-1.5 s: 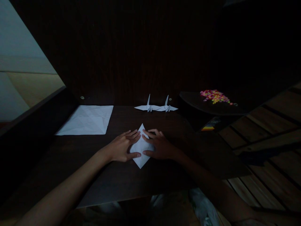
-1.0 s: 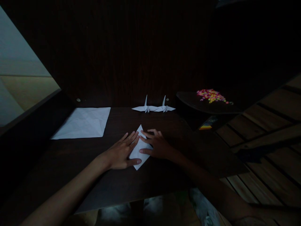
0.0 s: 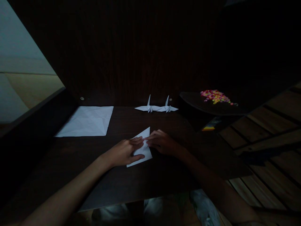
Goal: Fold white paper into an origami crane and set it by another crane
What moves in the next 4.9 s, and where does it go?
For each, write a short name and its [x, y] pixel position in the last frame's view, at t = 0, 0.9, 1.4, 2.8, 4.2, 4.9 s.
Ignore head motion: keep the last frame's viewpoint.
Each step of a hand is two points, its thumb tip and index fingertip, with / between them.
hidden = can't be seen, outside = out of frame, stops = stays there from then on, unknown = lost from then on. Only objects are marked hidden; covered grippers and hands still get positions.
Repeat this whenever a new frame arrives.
partly folded white origami paper: [140, 149] [144, 140] [143, 137] [142, 141] [145, 146] [145, 143]
left hand: [144, 158]/[146, 146] [141, 138]/[139, 144] [139, 138]/[140, 133] [134, 138]/[136, 131] [141, 148]/[147, 144] [137, 148]/[146, 140]
right hand: [149, 145]/[146, 145] [168, 122]/[164, 120] [150, 134]/[147, 131] [151, 144]/[149, 144] [153, 142]/[146, 143] [150, 145]/[150, 145]

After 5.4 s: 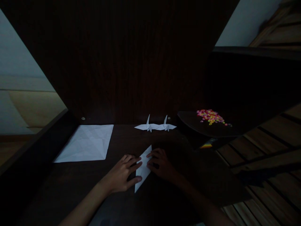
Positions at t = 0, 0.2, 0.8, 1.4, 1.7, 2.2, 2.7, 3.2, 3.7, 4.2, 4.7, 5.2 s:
partly folded white origami paper: [143, 167] [143, 167] [142, 165] [137, 156] stops
left hand: [140, 180]/[145, 164] [141, 182]/[143, 163] [141, 175]/[146, 165] [135, 174]/[138, 155] [135, 174]/[138, 155] [135, 170]/[138, 159] [136, 170]/[138, 158] [137, 171]/[138, 158] [138, 170]/[143, 162] [136, 169]/[143, 161] [135, 166]/[140, 154] [135, 168]/[138, 164]
right hand: [148, 166]/[147, 166] [148, 164]/[146, 164] [146, 166]/[144, 166] [140, 174]/[139, 156] [138, 174]/[138, 155] [137, 175]/[138, 156] [136, 176]/[138, 155] [135, 183]/[138, 155] [140, 169]/[139, 160] [137, 176]/[138, 164] [138, 173]/[138, 164] [139, 170]/[138, 164]

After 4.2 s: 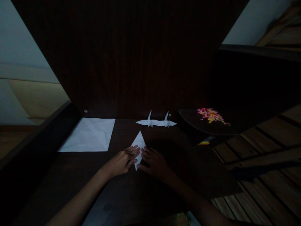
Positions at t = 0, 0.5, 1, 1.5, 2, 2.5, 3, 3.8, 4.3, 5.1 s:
left hand: [137, 161]/[143, 154] [136, 158]/[141, 147] [136, 160]/[139, 157] [135, 160]/[137, 159] [135, 161]/[138, 157] [134, 164]/[137, 157] [134, 159]/[138, 155] [134, 151]/[136, 141] [134, 154]/[138, 152] [134, 154]/[136, 141]
right hand: [138, 167]/[139, 157] [139, 165]/[139, 156] [139, 163]/[138, 157] [140, 165]/[139, 157] [139, 170]/[137, 162] [140, 179]/[135, 171] [143, 162]/[138, 158] [141, 150]/[139, 139] [141, 156]/[138, 152] [144, 148]/[140, 142]

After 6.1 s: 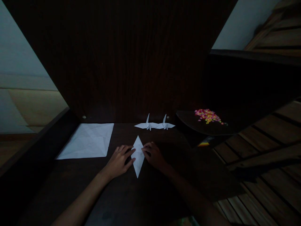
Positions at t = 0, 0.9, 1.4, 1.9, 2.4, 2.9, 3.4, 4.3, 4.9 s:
left hand: [134, 159]/[137, 151] [131, 162]/[136, 150] [133, 165]/[136, 156] [138, 172]/[137, 154] [135, 169]/[137, 154] [131, 169]/[136, 151] [129, 167]/[130, 159] [132, 167]/[133, 154] [127, 159]/[135, 147]
right hand: [144, 151]/[141, 152] [141, 152]/[141, 154] [142, 151]/[145, 156] [146, 153]/[146, 154] [147, 158]/[141, 159] [144, 172]/[142, 160] [145, 170]/[144, 161] [145, 159]/[141, 157] [147, 160]/[140, 149]

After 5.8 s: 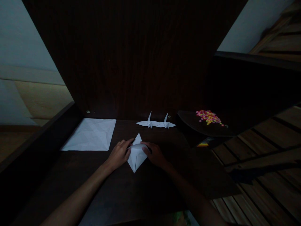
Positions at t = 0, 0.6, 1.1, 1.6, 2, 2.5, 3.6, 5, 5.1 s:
partly folded white origami paper: [137, 154] [139, 156] [143, 159] [143, 158] [144, 158] [144, 159] [143, 157] [139, 152] [138, 152]
left hand: [130, 149]/[134, 139] [135, 150]/[136, 141] [140, 158]/[141, 147] [140, 161]/[145, 148] [139, 161]/[146, 153] [139, 165]/[146, 154] [139, 165]/[140, 146] [136, 157]/[137, 148] [136, 157]/[137, 148]
right hand: [143, 149]/[140, 144] [145, 147]/[143, 141] [148, 144]/[147, 142] [150, 143]/[153, 140] [151, 142]/[152, 141] [150, 146]/[147, 143] [152, 144]/[148, 144] [149, 148]/[141, 141] [148, 149]/[141, 141]

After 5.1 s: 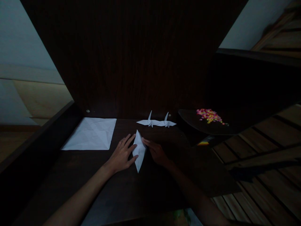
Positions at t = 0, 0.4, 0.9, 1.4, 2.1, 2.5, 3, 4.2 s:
partly folded white origami paper: [139, 151] [139, 152] [139, 152] [141, 156] [137, 151] [137, 151] [135, 161] [140, 169]
left hand: [136, 155]/[138, 147] [137, 156]/[140, 145] [139, 161]/[141, 144] unknown
right hand: [148, 148]/[141, 140] [143, 153]/[139, 146] [141, 154]/[138, 144] [142, 152]/[139, 142] [146, 148]/[144, 142] [145, 147]/[144, 143] [145, 146]/[145, 150] [144, 148]/[144, 150]

